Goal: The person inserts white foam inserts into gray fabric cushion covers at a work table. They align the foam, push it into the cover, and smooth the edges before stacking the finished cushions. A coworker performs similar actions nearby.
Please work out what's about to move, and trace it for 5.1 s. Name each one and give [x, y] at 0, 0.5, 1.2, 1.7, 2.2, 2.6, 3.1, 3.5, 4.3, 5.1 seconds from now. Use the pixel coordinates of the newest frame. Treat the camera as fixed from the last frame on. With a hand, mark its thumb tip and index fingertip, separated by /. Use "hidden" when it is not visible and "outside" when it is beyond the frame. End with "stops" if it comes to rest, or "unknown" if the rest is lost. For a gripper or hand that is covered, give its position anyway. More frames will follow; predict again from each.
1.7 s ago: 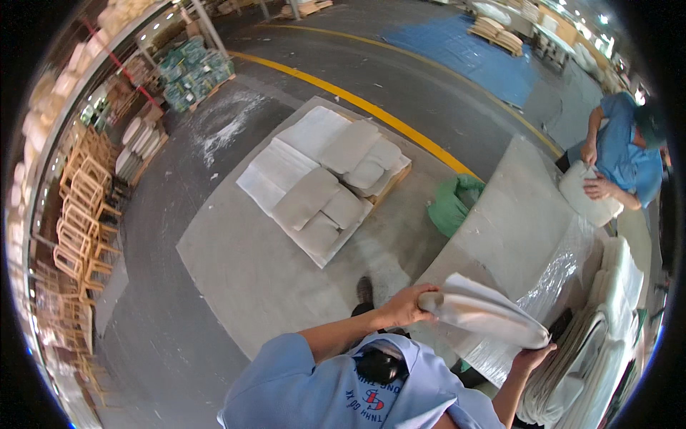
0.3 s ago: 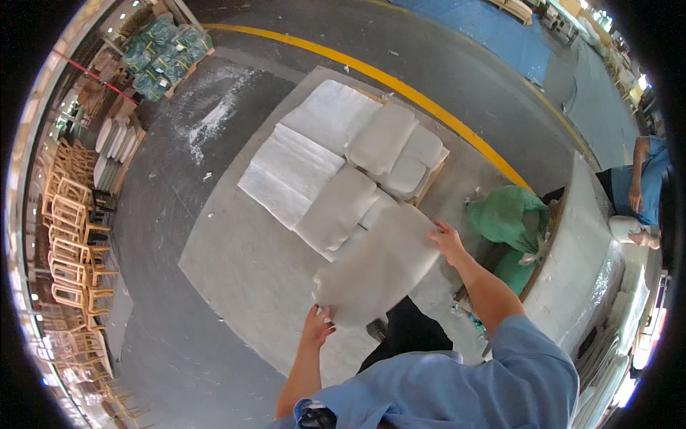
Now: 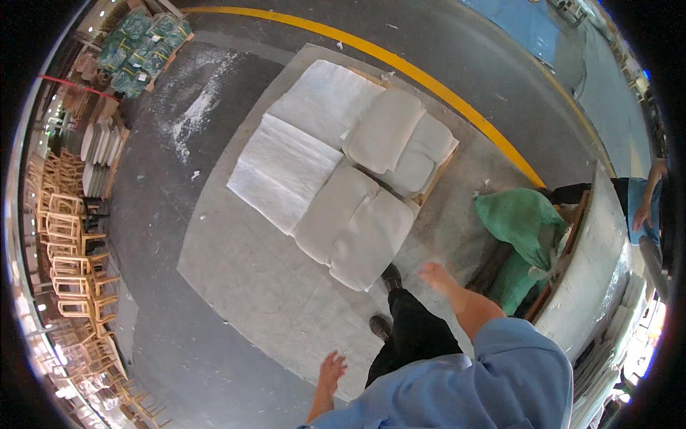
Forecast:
gray fabric cushion: [372, 238] [370, 235] [376, 234] [388, 249] stops
left hand: [344, 351]/[336, 343] [356, 368]/[355, 367] [339, 367]/[338, 365] [304, 362]/[306, 356] outside outside outside outside [569, 385]/[564, 384] [569, 378]/[566, 376]
right hand: [412, 271]/[420, 263] [381, 257]/[397, 257] [386, 246]/[392, 245] [403, 292]/[418, 290] [418, 368]/[418, 368] [438, 411]/[435, 411] [447, 410]/[441, 410] [479, 405]/[471, 407] outside outside

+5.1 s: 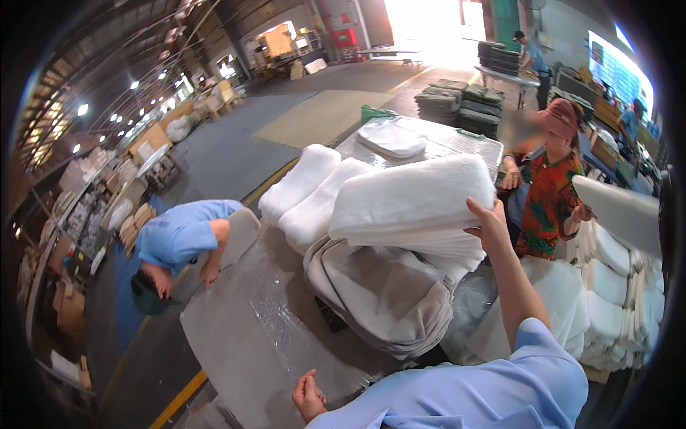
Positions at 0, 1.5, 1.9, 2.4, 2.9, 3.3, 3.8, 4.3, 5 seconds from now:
white foam insert: [413, 196] [273, 394] [273, 394] [264, 394] [239, 386] [212, 395] [213, 399] [212, 406] [211, 407]
left hand: [308, 376]/[315, 373] outside outside [237, 422]/[252, 416] [207, 404]/[224, 399] [173, 414]/[196, 407] [186, 417]/[155, 381] [194, 395]/[178, 360] [195, 403]/[187, 373]
right hand: [468, 197]/[482, 196] [262, 335]/[269, 330] [311, 383]/[312, 384] [285, 383]/[283, 386] [264, 407]/[249, 380] [217, 386]/[212, 367] [199, 382]/[198, 368] [178, 367]/[193, 397] [194, 393]/[211, 411]

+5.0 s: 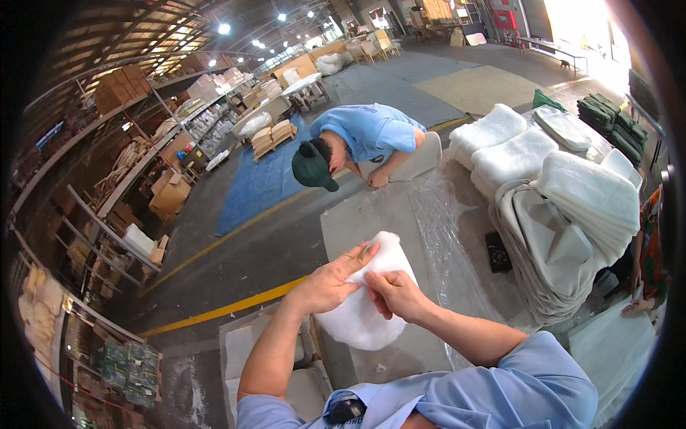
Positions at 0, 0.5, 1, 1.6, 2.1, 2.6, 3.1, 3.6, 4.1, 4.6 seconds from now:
white foam insert: [367, 298] [369, 298] [377, 303] [370, 300] [366, 289] [362, 292] [356, 289] [352, 285] [360, 277] [359, 279]
left hand: [358, 285]/[377, 244] [353, 286]/[367, 247] [364, 289]/[380, 245] [367, 266]/[390, 234] [356, 254]/[376, 223] [357, 262]/[372, 225] [311, 231]/[325, 217] [321, 263]/[327, 243] [334, 259]/[331, 235] [332, 262]/[326, 236]
right hand: [368, 272]/[375, 299] [403, 319]/[409, 341] [387, 230]/[387, 265] [382, 247]/[385, 278] [386, 290]/[388, 315] [371, 263]/[378, 274] [398, 279]/[380, 274] [336, 290]/[352, 280] [362, 294]/[372, 296] [364, 289]/[372, 289]

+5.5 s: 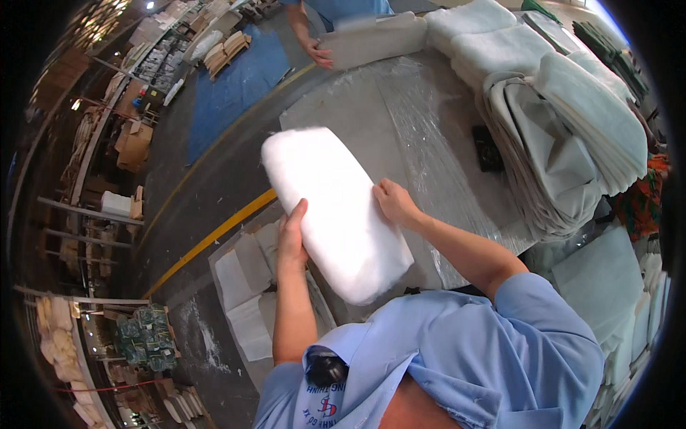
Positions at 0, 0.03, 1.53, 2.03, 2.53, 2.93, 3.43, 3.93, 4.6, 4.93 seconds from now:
white foam insert: [337, 212] [337, 218] [353, 228] [353, 230] [354, 224] [355, 223] [358, 223] [354, 226] [360, 222] [360, 221]
left hand: [300, 204]/[306, 199] [303, 202]/[310, 199] [340, 227]/[333, 219] [341, 230]/[327, 222] [344, 228]/[330, 222] [342, 229]/[334, 221] [346, 226]/[333, 220] [320, 213]/[324, 209] [329, 194]/[313, 191] [330, 194]/[316, 189]
right hand: [370, 186]/[374, 194] [372, 192]/[376, 199] [393, 264]/[394, 259] [394, 234]/[393, 230] [366, 246]/[368, 242] [373, 244]/[375, 236] [371, 214]/[377, 215] [353, 200]/[360, 205] [342, 179]/[351, 189] [351, 181]/[357, 187]

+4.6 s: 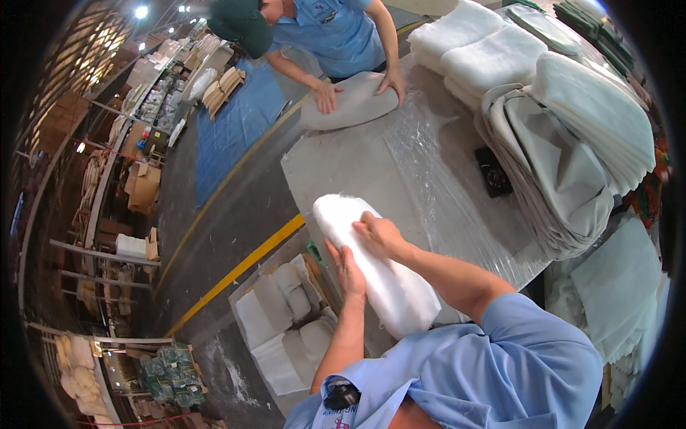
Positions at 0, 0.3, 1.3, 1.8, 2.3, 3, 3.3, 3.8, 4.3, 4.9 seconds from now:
left hand: [343, 242]/[328, 237] [344, 241]/[330, 235] [332, 222]/[316, 217] [339, 225]/[331, 211] [333, 223]/[324, 210] [329, 230]/[324, 215] [312, 222]/[310, 213] [321, 205]/[327, 195] [317, 209]/[325, 207] [318, 210]/[327, 208]
right hand: [356, 223]/[365, 231] [364, 222]/[371, 227] [336, 208]/[342, 212] [340, 204]/[352, 207] [347, 205]/[357, 205] [334, 207]/[342, 213] [345, 211]/[352, 217] [335, 189]/[342, 198] [341, 217]/[348, 224] [337, 208]/[343, 211]

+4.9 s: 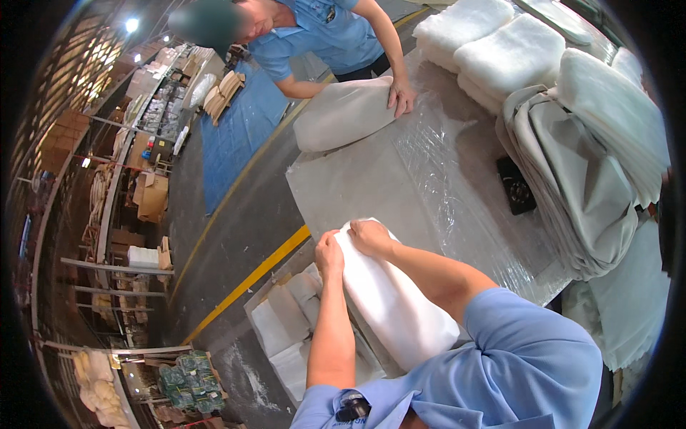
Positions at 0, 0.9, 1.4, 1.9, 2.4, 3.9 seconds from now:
white foam insert: [392, 295] [390, 291] [395, 282] [395, 289] [391, 296] [392, 343]
left hand: [328, 233]/[337, 229] [324, 235]/[334, 225] [315, 237]/[338, 225] [359, 285]/[367, 272] [380, 295]/[359, 280] [325, 376]/[336, 349]
right hand: [348, 230]/[354, 231] [357, 239]/[367, 241] [409, 236]/[410, 233] [413, 240]/[419, 239] [435, 326]/[442, 322] [429, 300]/[414, 289]

